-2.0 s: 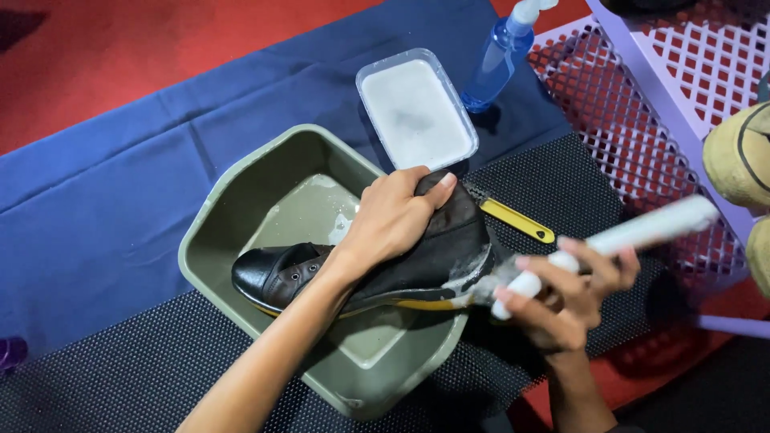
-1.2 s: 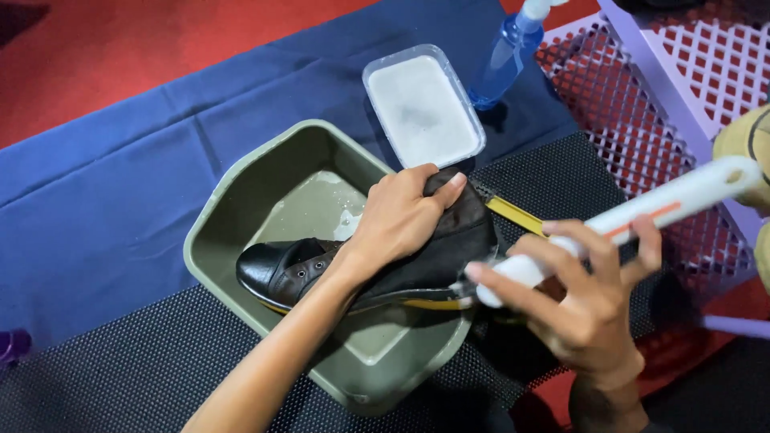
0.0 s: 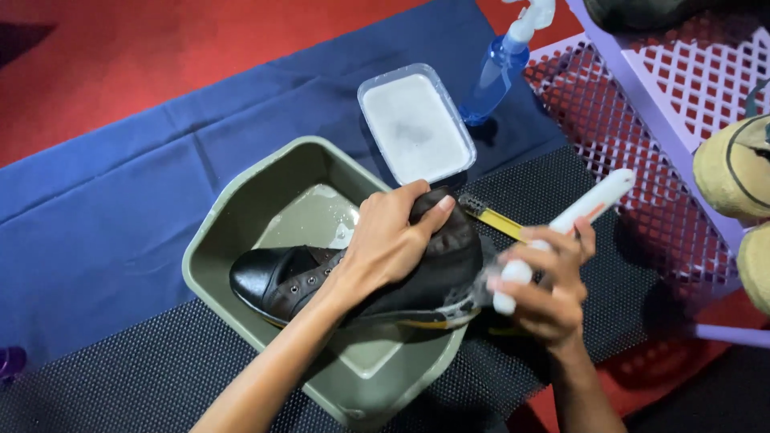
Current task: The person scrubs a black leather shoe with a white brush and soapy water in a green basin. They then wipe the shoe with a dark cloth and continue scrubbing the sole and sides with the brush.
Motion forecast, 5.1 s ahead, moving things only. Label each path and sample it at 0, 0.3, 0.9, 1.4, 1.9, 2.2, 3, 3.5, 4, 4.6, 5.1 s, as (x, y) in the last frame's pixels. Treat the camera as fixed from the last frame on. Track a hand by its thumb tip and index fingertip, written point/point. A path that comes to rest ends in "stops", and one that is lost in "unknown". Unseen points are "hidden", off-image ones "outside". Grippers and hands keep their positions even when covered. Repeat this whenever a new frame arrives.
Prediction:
black leather shoe: (375, 284) (390, 274) (374, 339) (310, 366) (290, 379) (300, 379) (302, 384) (300, 387) (298, 387) (308, 374) (317, 367)
white brush with orange stripe: (559, 238) (585, 242) (564, 325) (482, 346) (432, 327) (402, 313) (401, 311) (394, 308) (388, 321) (435, 355) (511, 365)
left hand: (447, 200)/(429, 224) (436, 221)/(411, 237) (377, 411)/(373, 377) outside outside outside outside/(224, 430) outside outside outside outside
right hand: (494, 314)/(485, 296) (516, 300)/(514, 315) (524, 421)/(503, 416) outside outside (419, 423)/(381, 408) (385, 389)/(355, 384) (378, 393)/(339, 370) (378, 431)/(341, 404) outside outside

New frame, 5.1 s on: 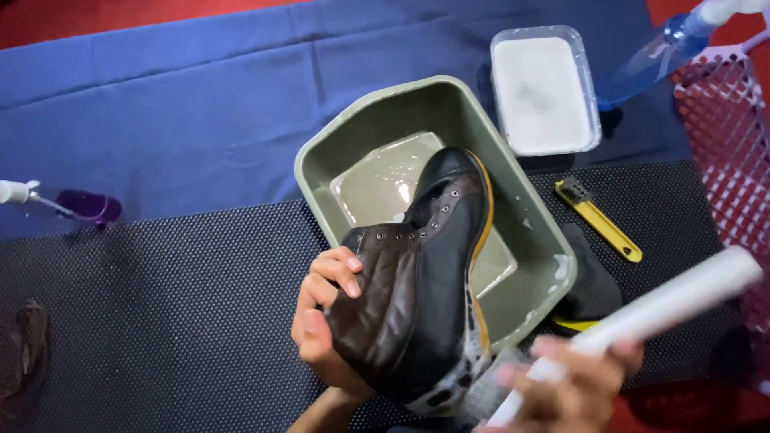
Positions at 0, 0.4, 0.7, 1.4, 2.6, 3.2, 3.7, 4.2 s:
black leather shoe: (419, 283) (504, 256) (530, 244) (534, 244) (520, 223) (519, 229) (520, 225) (517, 246)
white brush with orange stripe: (614, 337) (689, 351) (679, 320) (634, 322) (665, 322) (688, 312) (672, 319) (640, 294)
left hand: (318, 313)/(343, 324) (463, 278)/(456, 305) (517, 270)/(491, 299) (549, 271)/(505, 287) (589, 236)/(537, 252) (584, 242)/(532, 255) (587, 252)/(530, 255) (527, 284)/(474, 293)
right hand: (520, 412)/(495, 389) (584, 416)/(600, 394) (580, 348)/(562, 379) (572, 339)/(608, 324) (565, 317)/(556, 359) (571, 320)/(552, 358) (561, 359)/(541, 372) (575, 340)/(561, 338)

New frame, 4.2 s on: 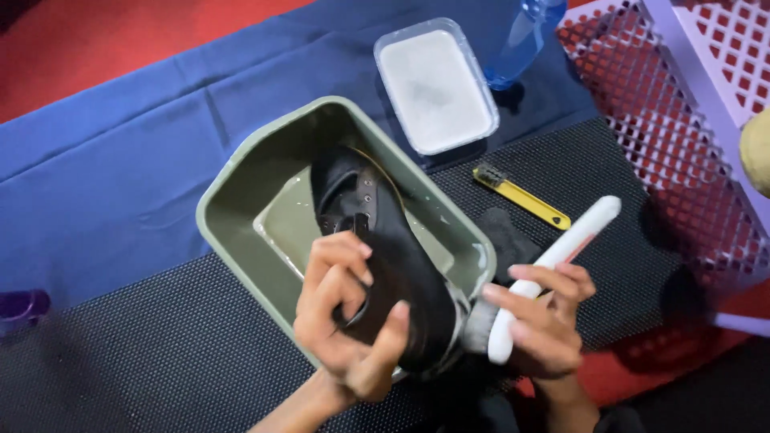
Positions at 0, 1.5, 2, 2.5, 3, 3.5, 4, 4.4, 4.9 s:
black leather shoe: (387, 265) (279, 298) (282, 294) (286, 292) (289, 292) (287, 297) (278, 299) (276, 303) (272, 305)
white brush with orange stripe: (549, 272) (420, 271) (463, 294) (486, 311) (448, 289) (408, 280) (395, 278) (380, 250) (387, 258)
left hand: (398, 302)/(355, 322) (251, 364)/(233, 363) (245, 361)/(235, 358) (248, 358)/(235, 357) (245, 358)/(232, 357) (226, 363)/(222, 352) stops
right hand: (496, 331)/(488, 330) (413, 346)/(406, 342) (423, 371)/(429, 381) (429, 369)/(433, 362) (421, 371)/(418, 367) (402, 355)/(391, 335) (392, 367)/(379, 349) (388, 322)/(368, 311) (384, 338)/(362, 321)

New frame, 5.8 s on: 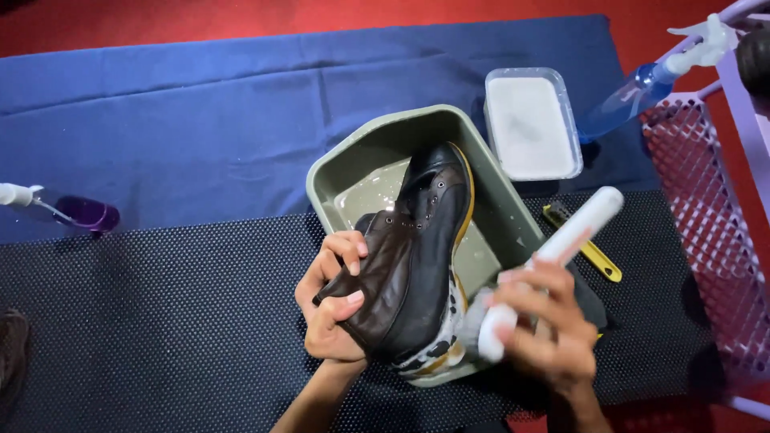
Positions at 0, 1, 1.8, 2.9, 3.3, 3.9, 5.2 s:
black leather shoe: (411, 265) (517, 252) (543, 229) (536, 257) (525, 259) (521, 253) (521, 252)
white brush with orange stripe: (546, 269) (670, 290) (686, 301) (737, 305) (764, 331) (726, 331) (710, 351)
left hand: (354, 309)/(340, 302) (504, 265)/(465, 283) (655, 225)/(583, 249) (642, 232)/(598, 206) (631, 218)/(591, 199) (629, 213)/(589, 194) (632, 207)/(588, 195)
right hand: (485, 350)/(491, 351) (593, 364)/(583, 362) (609, 319)/(610, 341) (666, 331)/(642, 343) (633, 317)/(612, 335) (590, 330)/(573, 321) (584, 350)/(584, 348)

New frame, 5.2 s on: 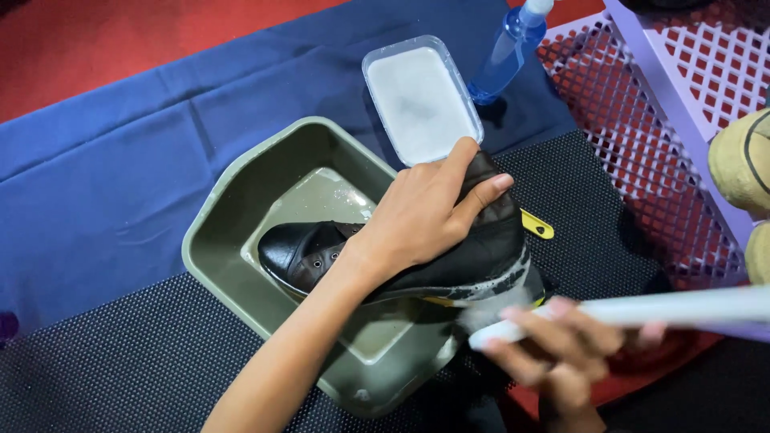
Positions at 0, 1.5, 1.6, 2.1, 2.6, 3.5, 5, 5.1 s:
white brush with orange stripe: (614, 315) (574, 258) (558, 251) (561, 254) (573, 252) (589, 252) (614, 243) (576, 194)
left hand: (504, 184)/(468, 177) (507, 186)/(469, 177) (505, 185)/(467, 176) (504, 184)/(467, 177) (505, 189)/(465, 183) (509, 189)/(470, 183) (509, 192)/(465, 185) (512, 198)/(468, 189)
right hand: (497, 343)/(498, 339) (544, 288)/(548, 292) (531, 276)/(560, 279) (530, 278)/(563, 278) (536, 292)/(573, 269) (540, 326)/(553, 311) (616, 248)/(616, 248) (562, 206)/(574, 174)

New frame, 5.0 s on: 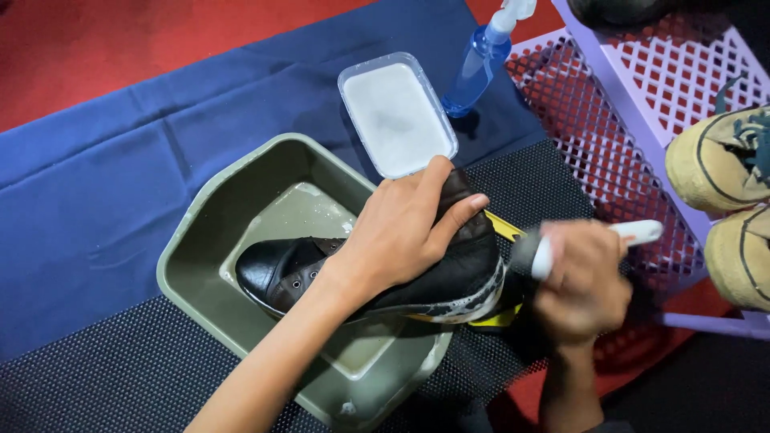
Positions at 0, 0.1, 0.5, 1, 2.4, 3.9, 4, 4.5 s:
black leather shoe: (387, 279) (389, 281) (376, 288) (343, 338) (411, 291) (422, 265) stops
white brush with orange stripe: (584, 244) (546, 199) (535, 195) (552, 176) stops
dark grey cloth: (510, 295) (510, 295) (510, 295) (485, 299) (523, 307) (560, 319) (553, 322) (507, 340)
left hand: (480, 199)/(439, 194) (483, 205)/(441, 198) (485, 274)/(436, 252) (286, 390)/(268, 328) (464, 348)/(417, 320) (526, 211)/(485, 206) stops
right hand: (586, 249)/(586, 249) (534, 211)/(543, 180) (485, 206)/(485, 165) (455, 284)/(459, 246) (552, 319)/(531, 296) (579, 364)/(565, 325) (557, 364)/(545, 323) (486, 366)/(460, 350)

